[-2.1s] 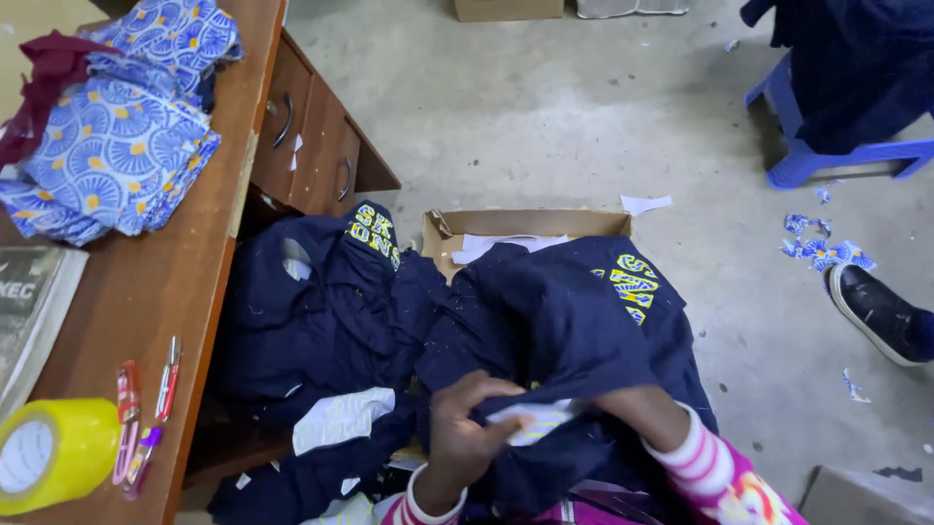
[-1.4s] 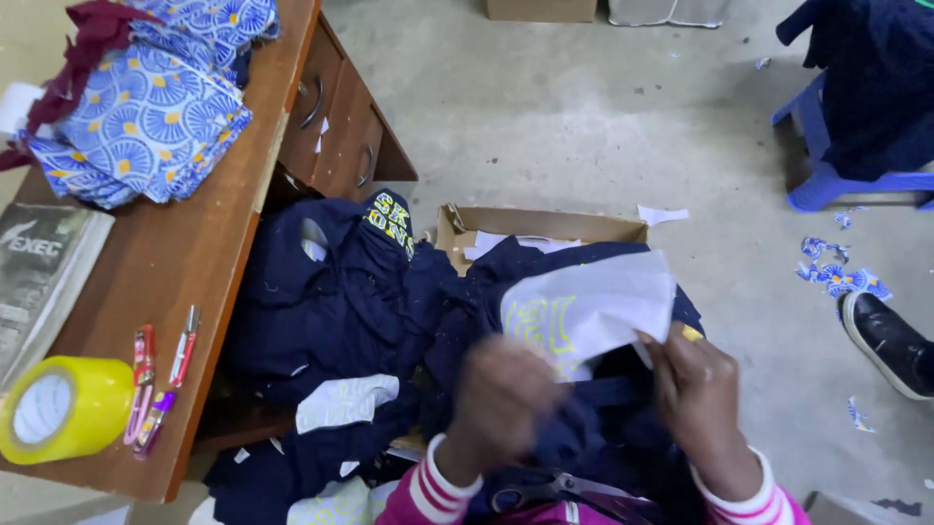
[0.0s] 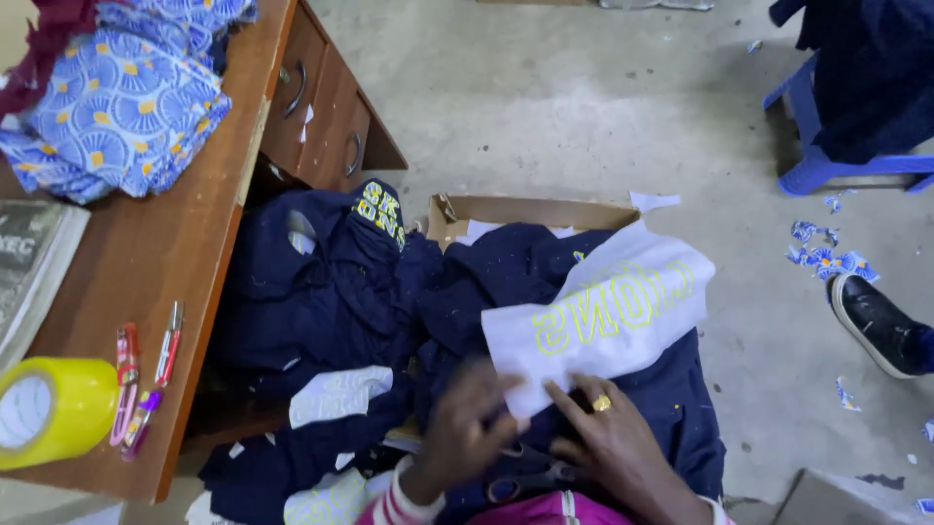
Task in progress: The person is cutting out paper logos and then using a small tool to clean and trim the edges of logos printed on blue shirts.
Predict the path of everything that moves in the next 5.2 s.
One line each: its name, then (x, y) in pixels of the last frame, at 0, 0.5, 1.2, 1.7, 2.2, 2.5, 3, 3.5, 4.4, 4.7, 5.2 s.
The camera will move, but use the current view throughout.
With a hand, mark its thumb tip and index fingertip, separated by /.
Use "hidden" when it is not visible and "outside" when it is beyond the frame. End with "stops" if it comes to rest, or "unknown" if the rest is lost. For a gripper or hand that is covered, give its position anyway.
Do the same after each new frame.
navy shirt with ISK LIONS lettering: (562, 335) (562, 335) (574, 324) (545, 337) (552, 342) (566, 338) (561, 329) (557, 322) (560, 308) (551, 337) (542, 356)
white logo backing paper: (606, 314) (617, 324) (592, 317) (593, 332) (579, 338) (587, 331) (589, 335) (570, 310) (574, 320) (568, 322) (583, 317)
long white paper strip: hidden hidden hidden hidden (421, 258) (567, 360) (620, 399) (628, 339) (498, 204) (469, 221) hidden
left hand: (521, 413)/(526, 400) (536, 329)/(549, 329) (540, 266)/(535, 276) (508, 326)/(497, 343) (411, 300)/(408, 291) (579, 342)/(566, 338) (608, 369)/(593, 355) (573, 327)/(594, 347) (486, 196)/(492, 200) (470, 300)/(465, 326) (488, 389)/(483, 389)
right hand: (547, 451)/(556, 387) (540, 398)/(555, 353) (655, 333)/(628, 330) (659, 355)/(659, 360) (614, 352)/(631, 371) (605, 362)/(623, 379) (632, 380)/(631, 371) (656, 333)/(656, 335) (590, 313)/(582, 300) (588, 356)/(580, 343) (561, 387)/(576, 399)

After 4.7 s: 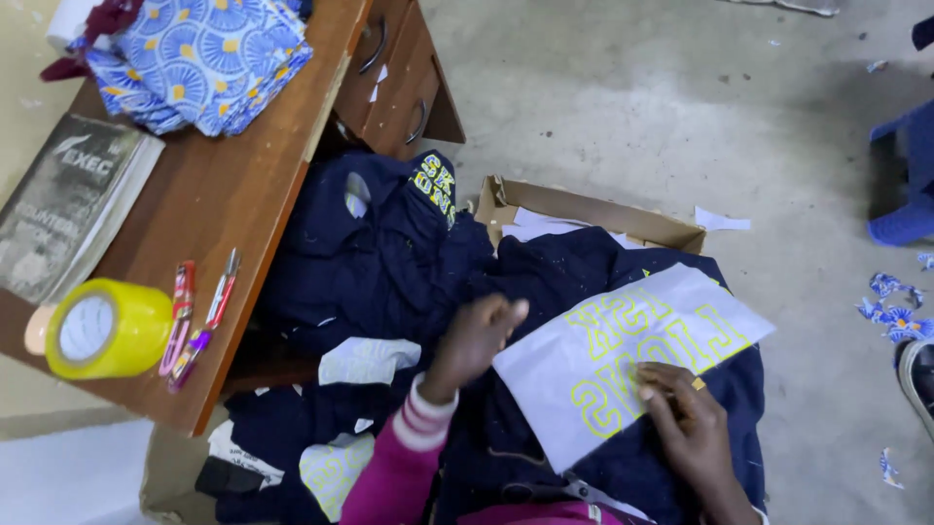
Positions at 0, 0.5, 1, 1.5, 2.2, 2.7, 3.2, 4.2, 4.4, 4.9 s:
navy shirt with ISK LIONS lettering: (606, 365) (593, 380) (595, 389) (594, 390) (590, 400) (590, 389) (593, 382) (589, 367) stops
white logo backing paper: (628, 353) (647, 350) (670, 347) (642, 349) (676, 346) (683, 349) (666, 345) (664, 357) (669, 357) (662, 347)
large black-handled scissors: (576, 489) (576, 489) (567, 495) (546, 487) (543, 479) (554, 455) (564, 449) (561, 430) stops
left hand: (526, 307)/(515, 332) (537, 412)/(529, 409) outside/(534, 474) (490, 514)/(498, 483) outside outside/(524, 514) (540, 521)/(538, 502) (524, 486)/(515, 460) (539, 506)/(536, 480) (543, 493)/(543, 466)
right hand: (643, 394)/(636, 377) (606, 419)/(619, 433) (653, 417)/(636, 396) (581, 423)/(592, 403) (630, 385)/(621, 377) (638, 402)/(662, 363) (611, 429)/(629, 391) (618, 431)/(630, 390) (613, 441)/(627, 399) (597, 454)/(600, 416)

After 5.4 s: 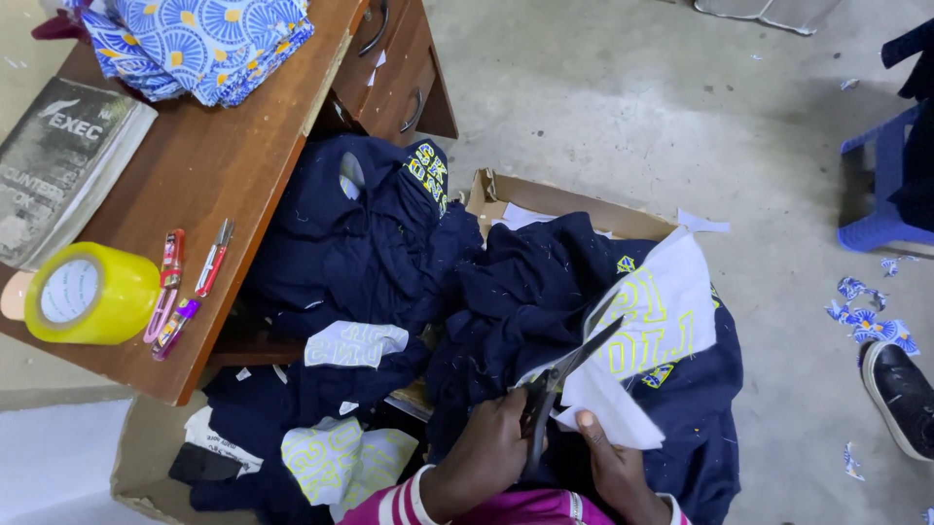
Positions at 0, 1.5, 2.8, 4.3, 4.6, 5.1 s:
navy shirt with ISK LIONS lettering: (581, 335) (592, 345) (605, 351) (575, 341) stops
white logo backing paper: (649, 318) (593, 342) (620, 338) (670, 349) (675, 354) (674, 359)
large black-handled scissors: (556, 379) (501, 350) (507, 229) (557, 415) (564, 410) (575, 396)
white paper offcut: (610, 408) (621, 267) hidden hidden hidden hidden
left hand: (539, 431)/(533, 416) (554, 387)/(547, 392) (540, 303)/(543, 281) (530, 474)/(522, 457) (534, 463)/(523, 455) (553, 450)/(540, 439)
right hand: (584, 419)/(587, 387) (651, 317)/(645, 296) (578, 394)/(581, 394) (625, 377)/(615, 378) (619, 386)/(618, 364) (615, 398)/(614, 375)

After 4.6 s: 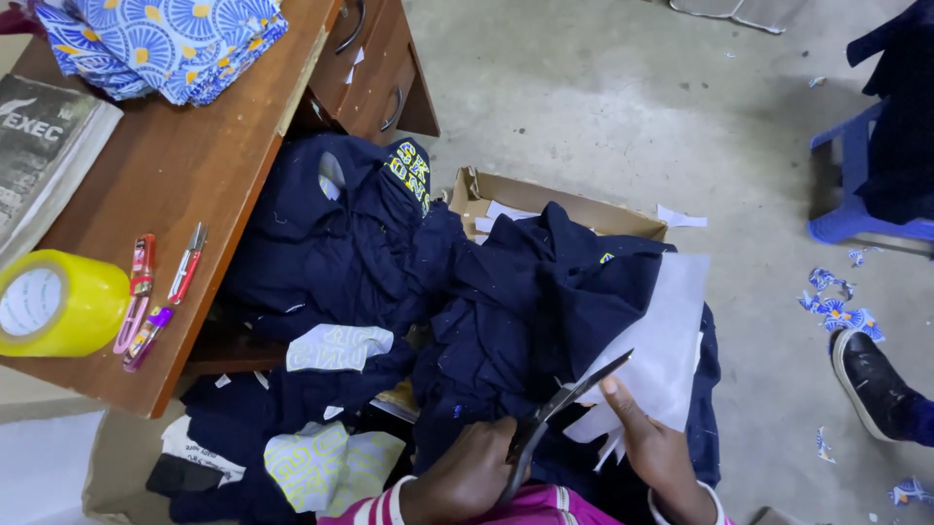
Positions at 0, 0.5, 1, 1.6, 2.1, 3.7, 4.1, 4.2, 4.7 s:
navy shirt with ISK LIONS lettering: (555, 335) (559, 333) (563, 327) (561, 329) (571, 345) (603, 316) (598, 316) stops
white logo backing paper: (660, 350) (658, 355) (650, 349) (632, 342) (609, 320) hidden hidden hidden hidden
large black-handled scissors: (552, 408) (562, 394) (557, 388) (540, 361) (585, 288) (525, 218) (554, 241) (511, 191) (600, 245)
white paper offcut: hidden hidden (612, 390) (565, 394) (668, 369) hidden hidden hidden hidden
left hand: (524, 462)/(512, 455) (542, 449)/(529, 438) (544, 438)/(535, 425) (528, 417)/(538, 398) (572, 324)/(544, 295) (554, 255)/(538, 240) (524, 232)/(525, 223) (535, 216)/(532, 210) (554, 257)/(566, 241)
right hand: (606, 384)/(605, 361) (602, 395)/(600, 372) (583, 400)/(579, 383) (558, 404)/(541, 396) (626, 407)/(640, 383) (670, 365)/(694, 368) (682, 370)/(681, 380) (685, 374)/(680, 380) (695, 385)/(684, 391)

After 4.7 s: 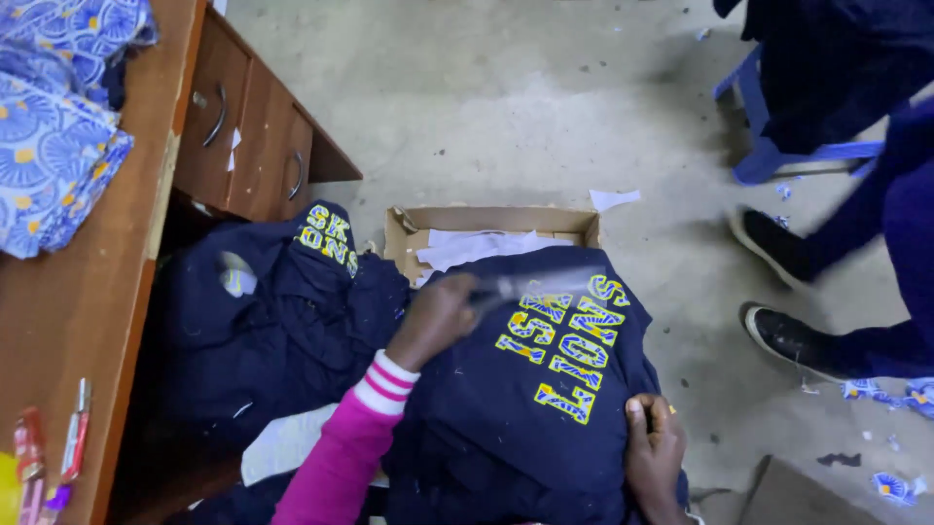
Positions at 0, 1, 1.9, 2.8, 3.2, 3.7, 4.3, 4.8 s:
navy shirt with ISK LIONS lettering: (525, 365) hidden (508, 422) (525, 417) (530, 418) (528, 416) stops
large black-handled scissors: (504, 289) outside outside outside outside outside outside hidden
red craft knife: (76, 430) (76, 430) (194, 414) (521, 449) (530, 452) stops
left hand: (464, 313)/(471, 294) outside (176, 457)/(181, 429) (525, 467)/(532, 442) (527, 464)/(536, 450) (525, 460)/(535, 446) (527, 461)/(538, 446) (530, 460)/(541, 450)

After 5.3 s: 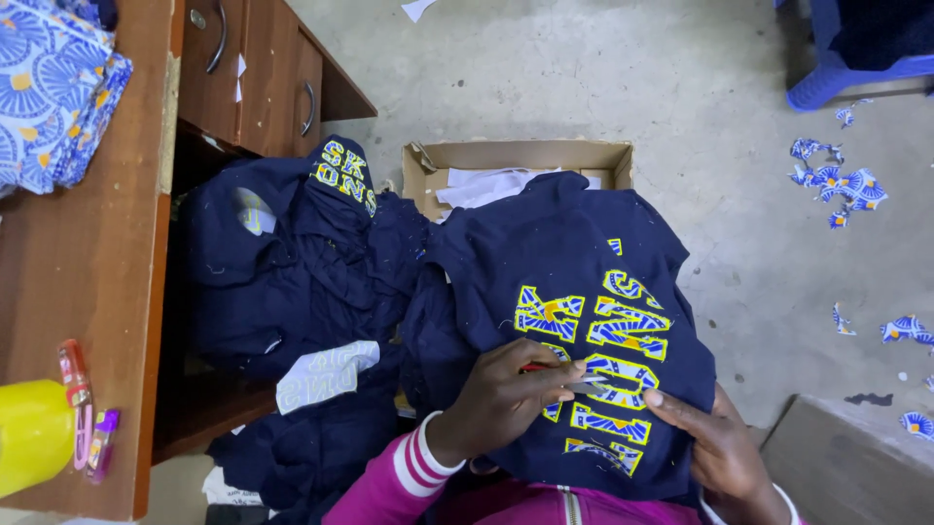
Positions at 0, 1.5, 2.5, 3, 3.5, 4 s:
red craft knife: (566, 376) (591, 391) (604, 396) (607, 390) (609, 393) (602, 407)
left hand: (570, 388)/(582, 367) (590, 396)/(607, 381) (596, 401)/(608, 385) (593, 395)/(608, 377) (593, 398)/(610, 381) (600, 426)/(609, 400)
right hand: (648, 398)/(639, 350) (656, 380)/(642, 360) (652, 388)/(640, 370) (652, 390)/(641, 367) (660, 380)/(645, 361) (648, 390)/(639, 363)

